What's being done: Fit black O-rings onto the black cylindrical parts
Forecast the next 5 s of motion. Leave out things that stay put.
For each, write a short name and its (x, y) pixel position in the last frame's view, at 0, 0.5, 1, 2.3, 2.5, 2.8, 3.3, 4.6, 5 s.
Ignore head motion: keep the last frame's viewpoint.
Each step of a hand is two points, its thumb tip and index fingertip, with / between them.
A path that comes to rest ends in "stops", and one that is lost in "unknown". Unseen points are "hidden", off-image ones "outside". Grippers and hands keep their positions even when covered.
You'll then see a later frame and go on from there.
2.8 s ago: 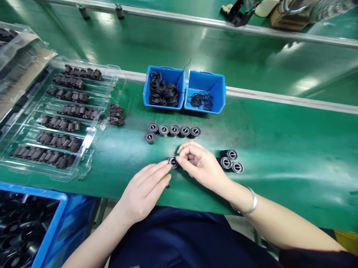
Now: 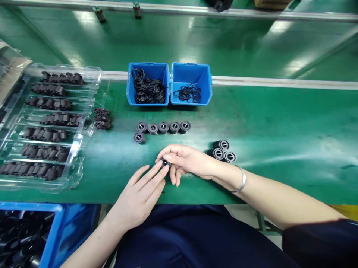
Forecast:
black cylindrical part: (165, 162) (165, 159) (166, 159) (151, 138) stops
black cylindrical part: (217, 153) (217, 153) (217, 153) (217, 153) (217, 153) (214, 154) (177, 165) stops
small bunch of black O-rings: hidden hidden hidden (146, 163) (151, 170) (156, 169) (157, 172) hidden hidden
left hand: (159, 189)/(168, 182) (160, 187)/(168, 178) (162, 189)/(169, 178) (139, 162)/(148, 158) (146, 166)/(154, 163) (150, 167)/(158, 163) (156, 173)/(162, 168) (167, 188)/(176, 179) (168, 188)/(176, 179)
right hand: (163, 157)/(160, 160) (165, 157)/(160, 157) (166, 160)/(158, 156) (223, 166)/(220, 157) (220, 165)/(217, 156) (219, 165)/(215, 156) (185, 172)/(178, 162) (177, 160)/(180, 160) (171, 158)/(174, 157)

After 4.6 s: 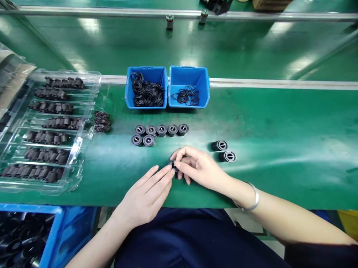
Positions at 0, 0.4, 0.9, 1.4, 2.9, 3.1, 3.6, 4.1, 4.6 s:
black cylindrical part: (175, 166) (176, 167) (175, 165) (173, 163) (172, 161) (172, 159) (161, 141) stops
black cylindrical part: (220, 146) (220, 146) (220, 146) (220, 146) (220, 146) (220, 146) (220, 146) (219, 149) (180, 163)
left hand: (164, 191)/(174, 182) (165, 191)/(174, 182) (167, 191)/(175, 182) (167, 188)/(174, 182) (163, 186)/(171, 178) (166, 186)/(174, 177) (160, 166)/(165, 162) (163, 173)/(168, 170) (168, 173)/(174, 169)
right hand: (174, 163)/(177, 163) (168, 161)/(171, 160) (179, 165)/(169, 158) (170, 159)/(166, 160) (170, 157)/(163, 158) (171, 159)/(163, 155) (187, 164)/(179, 154) (213, 161)/(216, 142) (179, 179)/(179, 174)

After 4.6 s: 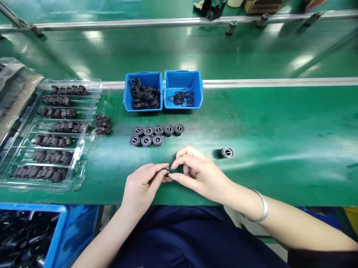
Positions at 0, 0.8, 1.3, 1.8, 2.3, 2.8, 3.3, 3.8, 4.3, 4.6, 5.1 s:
black cylindrical part: (175, 161) (179, 160) (180, 159) (180, 158) (177, 160) (175, 160) (176, 159) (175, 158) (171, 139) stops
black cylindrical part: (226, 153) (226, 153) (226, 153) (226, 153) (226, 153) (226, 153) (226, 153) (226, 153) (226, 153) (226, 153) (190, 159)
small bunch of black O-rings: (167, 172) (166, 174) hidden hidden hidden hidden hidden hidden hidden hidden (179, 170)
left hand: (164, 171)/(169, 167) (161, 174)/(167, 172) (173, 184)/(180, 179) (172, 182)/(178, 179) (173, 184)/(179, 180) (171, 183)/(178, 179) (173, 183)/(180, 178) (171, 184)/(179, 178) (171, 164)/(173, 164) (170, 162)/(172, 163) (178, 169)/(183, 166)
right hand: (174, 175)/(173, 171) (182, 157)/(187, 162) (180, 155)/(181, 154) (177, 152)/(175, 155) (181, 159)/(171, 154) (175, 151)/(169, 155) (175, 149)/(170, 153) (174, 151)/(171, 153) (209, 154)/(209, 138) (241, 149)/(241, 142) (195, 172)/(194, 166)

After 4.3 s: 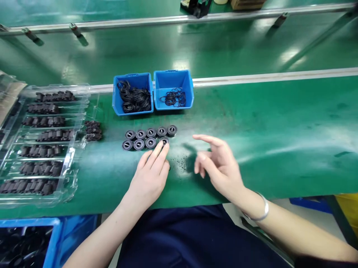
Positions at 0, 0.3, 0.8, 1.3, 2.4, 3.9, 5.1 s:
black cylindrical part: (219, 151) (219, 151) (185, 160) (188, 160) (185, 161) stops
left hand: (165, 166)/(167, 166) (164, 165)/(167, 165) (171, 172)/(176, 168) (173, 173)/(178, 164) (178, 185)/(184, 179) (179, 191)/(183, 182) (183, 191)/(189, 177)
right hand: (200, 154)/(200, 138) (232, 147)/(232, 140) (188, 174)/(187, 168) (192, 157)/(197, 164) (190, 158)/(195, 163) (188, 159)/(177, 156) (183, 152)/(173, 157)

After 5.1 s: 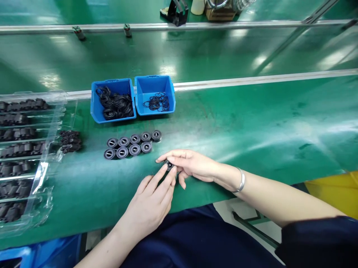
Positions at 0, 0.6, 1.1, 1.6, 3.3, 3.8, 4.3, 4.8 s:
black cylindrical part: (169, 165) (171, 162) (168, 163) (160, 147) hidden hidden (167, 152) (167, 152)
bunch of dark plastic inserts: (70, 141) (70, 141) (70, 141) (70, 141) (81, 139) (38, 174) (42, 190) (133, 115)
left hand: (170, 194)/(176, 179) (170, 182)/(175, 175) (173, 192)/(177, 176) (168, 174)/(167, 160) (98, 137)/(87, 128) (35, 156)/(54, 145) (106, 168)/(39, 130) (153, 119)/(115, 73)
right hand: (167, 154)/(158, 160) (168, 156)/(164, 162) (167, 156)/(163, 159) (174, 140)/(170, 139) unknown

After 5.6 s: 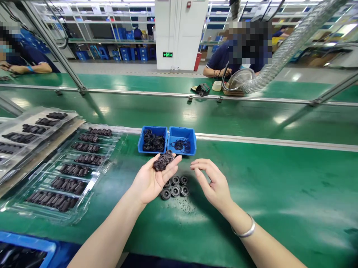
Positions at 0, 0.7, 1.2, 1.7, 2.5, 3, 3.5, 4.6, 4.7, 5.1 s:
bunch of dark plastic inserts: (164, 161) (173, 170) (174, 174) (173, 173) (167, 165) (168, 166) (168, 165) (176, 172) (177, 173) (172, 173)
left hand: (160, 155)/(172, 154) (178, 171)/(177, 159) (177, 178)/(175, 155) (179, 176)/(174, 153) (163, 161)/(174, 157) (164, 161)/(174, 158) (164, 160)/(175, 159) (181, 172)/(180, 160) (185, 177)/(183, 162) (179, 175)/(178, 163)
right hand: (197, 170)/(192, 170) (178, 179)/(181, 166) (183, 180)/(184, 167) (182, 180)/(183, 168) (191, 169)/(187, 167) (190, 169)/(187, 168) (189, 170)/(186, 168) (187, 176)/(187, 164) (186, 177)/(186, 168) (190, 173)/(188, 170)

